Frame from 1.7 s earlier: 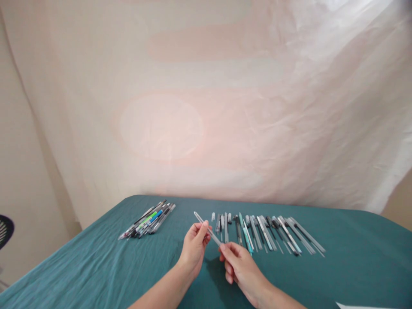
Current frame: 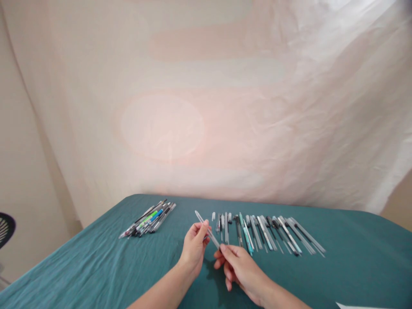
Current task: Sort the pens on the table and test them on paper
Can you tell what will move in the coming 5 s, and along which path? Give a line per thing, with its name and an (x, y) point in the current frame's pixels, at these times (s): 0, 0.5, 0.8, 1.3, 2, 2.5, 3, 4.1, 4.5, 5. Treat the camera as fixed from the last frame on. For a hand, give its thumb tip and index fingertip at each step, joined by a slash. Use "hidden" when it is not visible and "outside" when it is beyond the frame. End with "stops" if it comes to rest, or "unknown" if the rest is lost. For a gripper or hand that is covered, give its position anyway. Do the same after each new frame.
translucent pen barrel: (207, 229) (206, 230) (195, 217) (198, 220) (201, 218) (208, 218) (206, 220) (212, 219) stops
thin ink refill: hidden hidden (213, 241) (213, 227) (206, 223) (208, 227) (209, 227) hidden hidden hidden
small black pen end plug: hidden hidden hidden hidden hidden hidden hidden (224, 248) (217, 226) (211, 219)
left hand: (206, 224)/(207, 229) (205, 224)/(205, 228) (193, 212)/(194, 217) (197, 215)/(198, 215) (208, 218)/(208, 217) (210, 220)/(209, 215) (208, 219)/(205, 218) (223, 256)/(228, 249) (216, 226)/(219, 226) (214, 221)/(214, 222)
right hand: (220, 244)/(218, 257) (220, 249)/(220, 254) (219, 248)/(218, 256) (223, 243)/(221, 251) (217, 250)/(217, 258) (218, 251)/(217, 258) (217, 251)/(217, 258) (223, 242)/(223, 244) (228, 237)/(223, 242) (229, 239)/(222, 246)

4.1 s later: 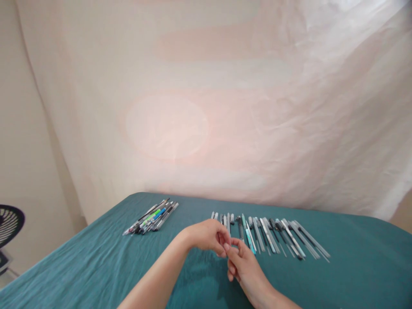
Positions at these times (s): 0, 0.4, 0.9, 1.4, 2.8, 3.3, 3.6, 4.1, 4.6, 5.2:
small black pen end plug: (227, 248) (220, 226) (214, 219) stops
translucent pen barrel: (167, 216) (167, 216) (167, 216) (167, 216) (191, 214) (238, 248) (237, 246) (239, 261) (241, 266) (238, 270)
translucent white pen cap: hidden hidden hidden hidden (200, 199) (239, 220) (231, 219) (229, 230) (230, 233) (227, 235)
left hand: (226, 256)/(231, 249) (219, 226)/(222, 227) (216, 221)/(216, 222) (216, 220)/(217, 222) (198, 206)/(198, 211) (241, 236)/(240, 235) (230, 226)/(237, 226) (228, 232)/(237, 234) (230, 233)/(239, 237) (229, 233)/(237, 239)
right hand: (226, 242)/(226, 245) (231, 238)/(226, 242) (231, 239)/(225, 246) (231, 240)/(224, 248) (231, 240)/(224, 248) (236, 237)/(225, 251) (235, 236)/(224, 250) (234, 239)/(229, 249) (235, 238)/(231, 247) (230, 238)/(226, 243)

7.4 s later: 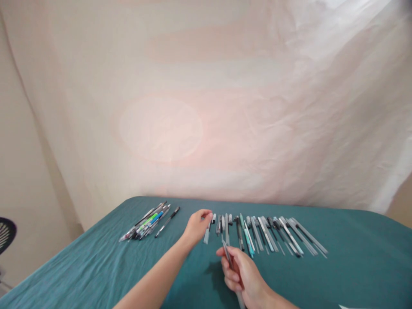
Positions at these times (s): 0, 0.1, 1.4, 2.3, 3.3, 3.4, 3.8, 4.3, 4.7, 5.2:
translucent pen barrel: (234, 275) (235, 274) (214, 232) (215, 233) (215, 231) (215, 231) (215, 232) (212, 233) stops
left hand: (211, 215)/(212, 214) (217, 222)/(223, 225) (202, 214)/(205, 213) (202, 215)/(203, 216) (201, 216)/(202, 215) stops
right hand: (228, 246)/(221, 253) (230, 245)/(222, 250) (229, 243)/(226, 264) (229, 242)/(226, 259) (228, 242)/(226, 256) stops

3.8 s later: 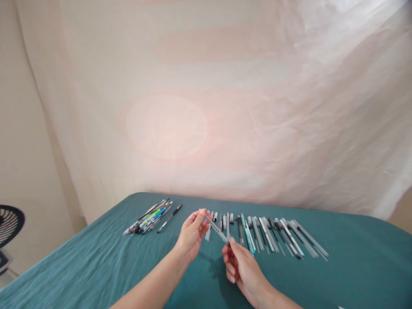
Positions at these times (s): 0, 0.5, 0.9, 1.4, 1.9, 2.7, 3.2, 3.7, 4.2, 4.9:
translucent pen barrel: (217, 229) (215, 230) (214, 231) (213, 230) (208, 225) (203, 224) (212, 237) (211, 237) (215, 229) (199, 215)
thin ink refill: hidden hidden hidden hidden (218, 240) (216, 227) (214, 233) (211, 234) (219, 227) (202, 220)
left hand: (204, 212)/(205, 211) (203, 212)/(205, 211) (204, 211)/(204, 211) (203, 212)/(203, 210) (198, 207)/(199, 206) (195, 205)/(197, 206) (205, 214)/(207, 216) (207, 214)/(208, 218) (220, 228)/(223, 228) (205, 219)/(205, 221)
right hand: (232, 238)/(224, 252) (228, 240)/(222, 253) (227, 241)/(221, 253) (224, 245)/(225, 253) (222, 246)/(223, 254) (227, 242)/(224, 250) (223, 246)/(224, 258) (218, 252)/(212, 261) (220, 248)/(216, 257) (221, 246)/(224, 255)

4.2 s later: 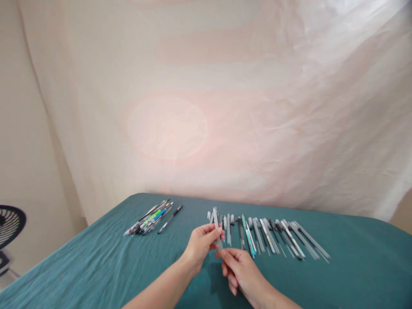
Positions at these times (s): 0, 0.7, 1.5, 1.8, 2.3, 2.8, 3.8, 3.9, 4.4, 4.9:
translucent pen barrel: (216, 229) (200, 216) (200, 221) stops
thin ink refill: (220, 228) (202, 220) (203, 226) stops
small black pen end plug: hidden hidden hidden hidden hidden (223, 248) (203, 219) (203, 219) (207, 219) (207, 219)
left hand: (221, 229)/(223, 229) (205, 220)/(206, 222) (204, 221)/(202, 217) (205, 222)/(203, 218) (224, 248)/(231, 247) (222, 251)/(227, 252) (207, 219)/(210, 217) (207, 220)/(210, 216) (200, 214)/(202, 212) (180, 214)/(180, 208)
right hand: (221, 249)/(217, 258) (222, 247)/(225, 256) (222, 247)/(225, 257) (222, 247)/(225, 256) (223, 247)/(222, 252) (223, 247)/(217, 248) (222, 249)/(219, 251) stops

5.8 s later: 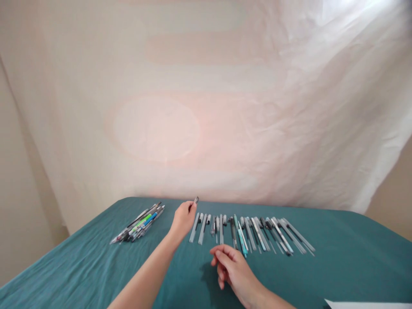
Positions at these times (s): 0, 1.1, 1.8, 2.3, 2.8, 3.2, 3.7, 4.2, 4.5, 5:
clear pen with black grip: (189, 210) (220, 258) (217, 265) (210, 259) (182, 216) (185, 213) (188, 211) (212, 234) (215, 232) (213, 230)
dark pen cap: (196, 201) (234, 236) (239, 231) (233, 233) (194, 212) (194, 214) (195, 217) (195, 217) (195, 217) hidden
left hand: (195, 205)/(197, 206) (235, 232)/(233, 249) (241, 243)/(236, 244) (232, 232)/(233, 238) (195, 209)/(193, 214) unknown
right hand: (216, 250)/(212, 254) (237, 229)/(230, 232) (245, 225)/(236, 225) (236, 231)/(227, 231) unknown

